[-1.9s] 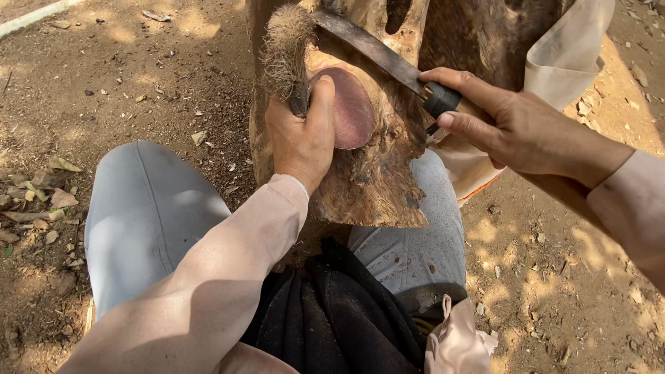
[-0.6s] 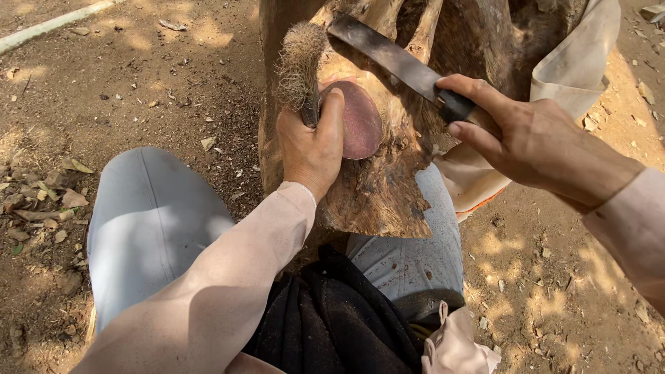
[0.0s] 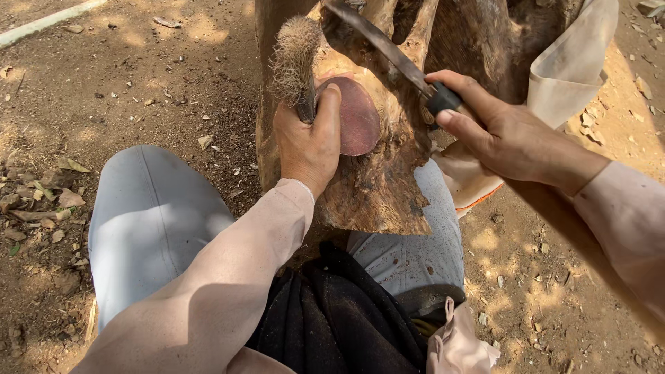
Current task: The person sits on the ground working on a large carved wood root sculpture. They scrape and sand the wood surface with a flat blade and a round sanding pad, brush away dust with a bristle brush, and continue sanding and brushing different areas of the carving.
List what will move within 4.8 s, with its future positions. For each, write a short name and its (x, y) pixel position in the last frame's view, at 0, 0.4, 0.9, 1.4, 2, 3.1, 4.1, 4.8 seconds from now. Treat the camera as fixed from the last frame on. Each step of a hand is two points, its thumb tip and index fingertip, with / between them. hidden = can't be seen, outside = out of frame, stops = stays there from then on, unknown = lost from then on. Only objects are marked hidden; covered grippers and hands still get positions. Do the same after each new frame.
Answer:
flat blade with long wooden handle: (444, 100) (491, 58) (462, 77) (452, 93) (457, 85) (443, 100) (406, 112) (449, 114)
bristle brush with red-tipped handle: (304, 102) (304, 104) (301, 111) (300, 106) (297, 104) (303, 107) (307, 110) (310, 140)
round reddish sanding pad: (349, 116) (350, 118) (349, 123) (348, 120) (346, 119) (350, 120) (352, 121) (347, 138)
left hand: (334, 90)/(337, 98) (332, 91)/(336, 93) (331, 96)/(332, 109) (331, 94)/(334, 110) (327, 91)/(331, 111) (331, 94)/(332, 112) (333, 95)/(333, 116) (332, 116)/(332, 91)
right hand: (446, 120)/(436, 77) (481, 94)/(459, 47) (463, 97)/(452, 59) (453, 114)/(445, 70) (467, 102)/(453, 64) (444, 105)/(427, 87) (433, 98)/(407, 135) (451, 136)/(437, 95)

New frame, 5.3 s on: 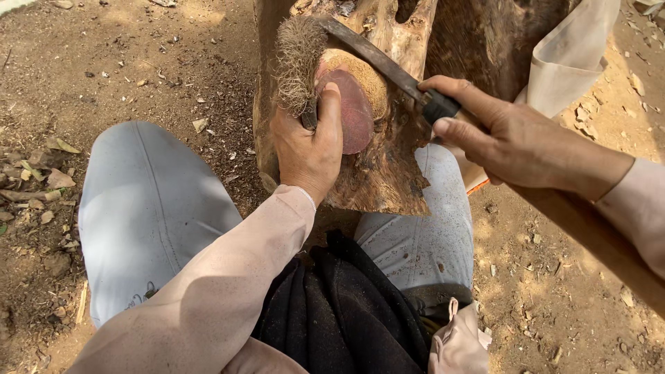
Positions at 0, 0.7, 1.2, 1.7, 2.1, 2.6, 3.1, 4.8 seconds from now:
flat blade with long wooden handle: (441, 108) (443, 101) (450, 98) (463, 98) (442, 116) (450, 225) (401, 238) (401, 238)
bristle brush with red-tipped handle: (308, 110) (308, 111) (307, 112) (304, 114) (302, 111) (270, 82) (306, 67) hidden
round reddish sanding pad: (347, 112) (347, 114) (348, 116) (347, 116) (348, 114) (329, 103) (357, 111) (373, 121)
left hand: (330, 87)/(330, 91) (333, 92)/(333, 96) (332, 91)/(328, 66) (330, 91)/(326, 71) (327, 92)/(323, 70) (307, 71)/(308, 86) (346, 63)/(359, 68) (357, 121)/(365, 96)
right hand: (449, 126)/(432, 85) (438, 124)/(419, 74) (444, 131)/(429, 82) (474, 132)/(455, 90) (445, 137)/(431, 99) (448, 234)/(460, 211) (431, 167)/(436, 173) unknown

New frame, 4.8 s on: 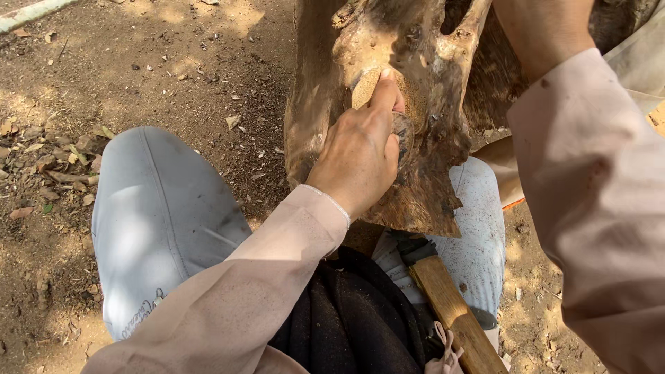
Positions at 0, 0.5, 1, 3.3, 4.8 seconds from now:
bristle brush with red-tipped handle: hidden hidden (410, 25) (448, 11) (537, 105)
round reddish sanding pad: (399, 133) (400, 133) (400, 134) (394, 140) (393, 146)
left hand: (383, 132)/(393, 107) (383, 133)/(398, 103) (384, 138)/(394, 96) (376, 138)/(380, 107) (378, 145)/(383, 122)

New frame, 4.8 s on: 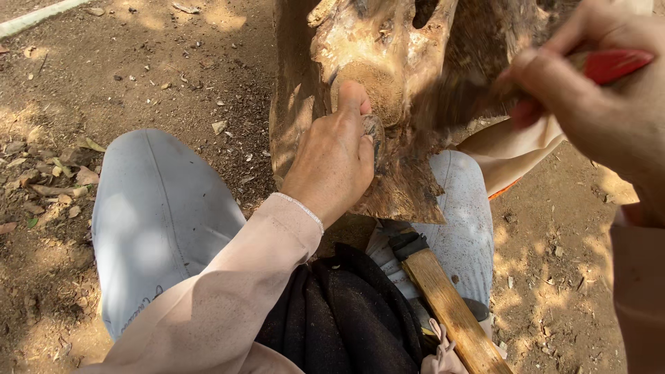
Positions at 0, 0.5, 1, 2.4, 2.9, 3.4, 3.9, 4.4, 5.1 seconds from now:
bristle brush with red-tipped handle: (504, 89) (349, 15) outside (396, 116) (395, 115) (387, 118) stops
round reddish sanding pad: (371, 135) (350, 141) (338, 146) (358, 42) (356, 36) (353, 42) (358, 14) outside (362, 4)
left hand: (357, 135)/(360, 112) (349, 125)/(341, 103) (309, 119)/(336, 129) (399, 132)/(369, 148) (395, 138)/(365, 149) (392, 136)/(363, 151) stops
right hand: (563, 37)/(565, 48) outside/(383, 4) outside (364, 41)/(348, 18) (358, 35)/(358, 17) (360, 42)/(361, 32) (355, 30)/(360, 18) (349, 15)/(361, 7) (342, 17)/(352, 10)

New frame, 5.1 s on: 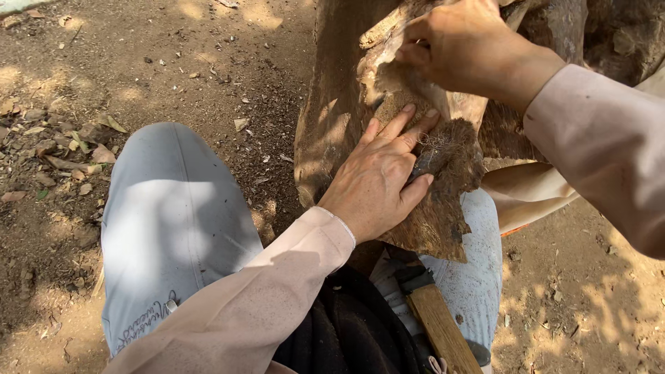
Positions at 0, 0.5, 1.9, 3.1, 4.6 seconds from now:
round reddish sanding pad: (418, 46) (425, 41) (408, 47) (414, 43) (382, 58)
left hand: (428, 177)/(398, 189) (429, 175)/(396, 190) (420, 177)/(392, 184) (420, 176)/(391, 185) (415, 178)/(389, 180)
right hand: (396, 55)/(406, 48) (399, 62)/(413, 53) (391, 58)/(404, 55) (396, 50)/(408, 42) (362, 69)/(374, 57)

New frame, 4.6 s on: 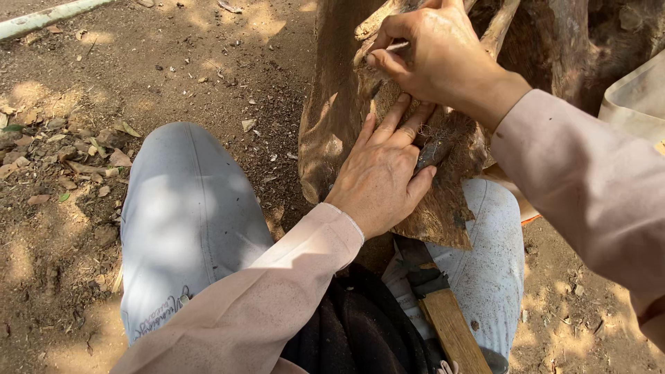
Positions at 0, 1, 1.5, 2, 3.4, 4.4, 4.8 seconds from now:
bristle brush with red-tipped handle: (432, 154) (421, 58) (420, 61) (415, 60) (413, 73) (415, 68) (411, 64)
round reddish sanding pad: (393, 48) (468, 209) (491, 163) (476, 180) (541, 154) (457, 239) (442, 230)
left hand: (432, 170)/(404, 173) (446, 38)/(439, 47) (426, 54)/(425, 73) (423, 50)/(423, 68) (414, 46)/(414, 70) (420, 52)/(419, 73) (415, 49)/(413, 72)
right hand: (372, 60)/(384, 47) (458, 209)/(464, 212) (491, 150)/(496, 148) (476, 161)/(499, 144) (526, 152)/(527, 137) (492, 194)/(491, 192) (445, 231)/(450, 205)

